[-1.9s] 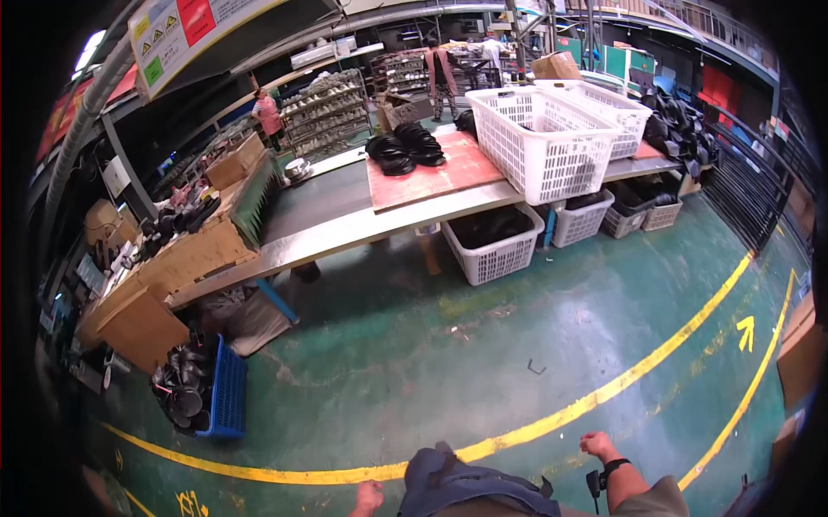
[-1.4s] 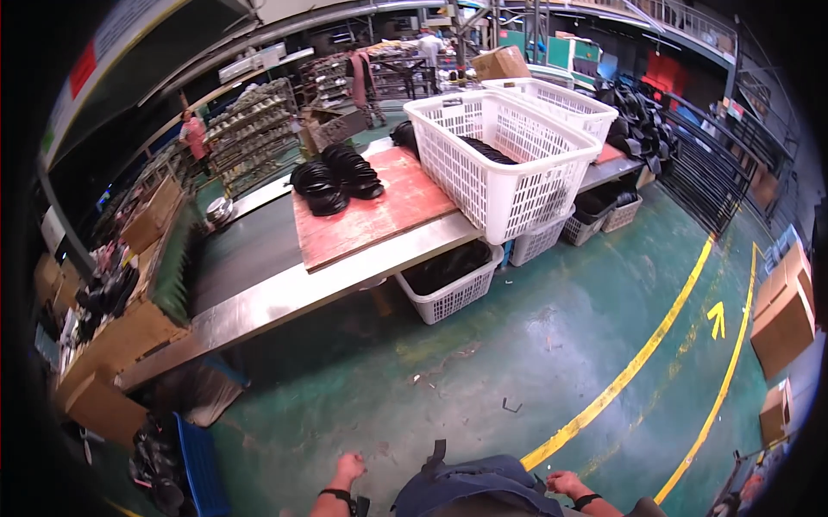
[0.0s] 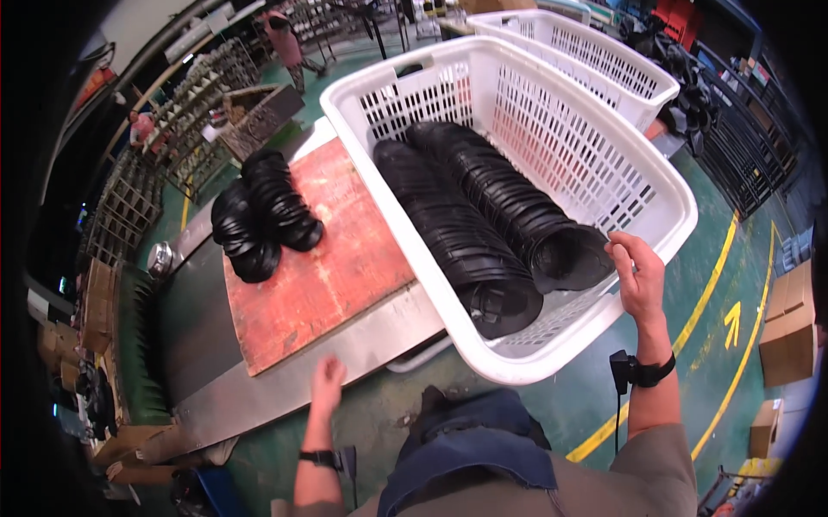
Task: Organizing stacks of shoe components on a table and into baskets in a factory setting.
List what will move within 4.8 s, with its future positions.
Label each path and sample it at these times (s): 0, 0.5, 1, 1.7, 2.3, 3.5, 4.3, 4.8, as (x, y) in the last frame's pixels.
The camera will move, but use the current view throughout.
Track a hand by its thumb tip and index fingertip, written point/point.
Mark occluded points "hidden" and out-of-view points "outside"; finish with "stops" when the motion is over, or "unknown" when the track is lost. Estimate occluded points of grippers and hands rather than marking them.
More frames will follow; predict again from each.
white plastic basket of black shoe parts: (505, 207) (513, 241) (508, 211) (495, 187) (497, 193) (506, 205) stops
left hand: (343, 367)/(334, 356) (409, 174)/(404, 159) (418, 200)/(411, 194) (424, 201)/(417, 194) (422, 201)/(413, 195) (413, 205)/(406, 198) (419, 229)/(417, 206) (420, 223)/(412, 201)
right hand: (617, 248)/(611, 240) (611, 276)/(606, 262) (615, 301)/(610, 288) (655, 221)/(649, 214) (658, 223)/(652, 217) (646, 228)/(644, 220) (653, 227)/(651, 221) (655, 225)/(652, 218)

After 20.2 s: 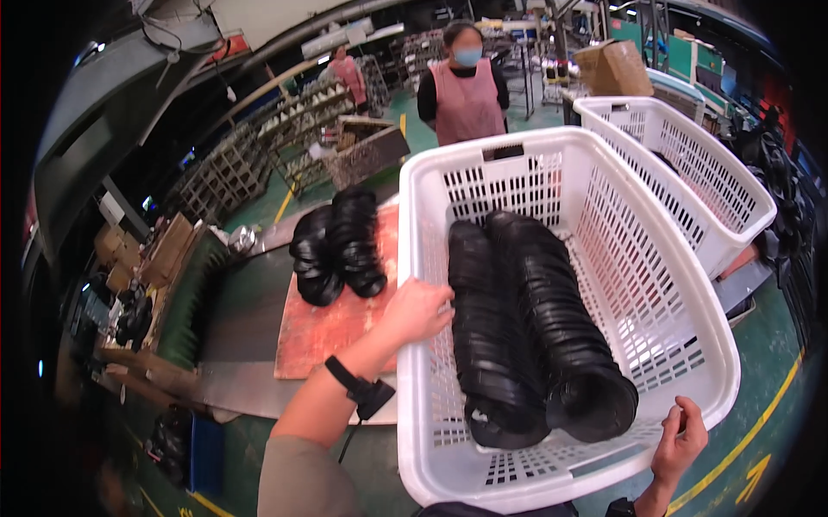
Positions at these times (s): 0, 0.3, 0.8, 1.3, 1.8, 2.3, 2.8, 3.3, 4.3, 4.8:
white plastic basket of black shoe parts: (559, 318) (556, 315) (556, 314) (557, 314) (558, 315) (557, 315) (558, 315) (562, 317) (580, 290) (580, 290)
left hand: (450, 313)/(446, 300) (449, 313)/(444, 301) (449, 313)/(442, 301) (449, 312)/(442, 301) (449, 313)/(443, 302) (449, 313)/(443, 301) (449, 313)/(444, 301) (449, 312)/(450, 296) (305, 360)/(292, 349) (296, 354)/(283, 352)
right hand: (675, 409)/(677, 400) (677, 407)/(677, 398) (677, 406)/(678, 397) (677, 406)/(678, 396) (677, 407)/(677, 397) (677, 406)/(677, 397) (678, 406)/(678, 398) (680, 404)/(681, 395) (315, 403)/(346, 368) (430, 321)/(449, 310)

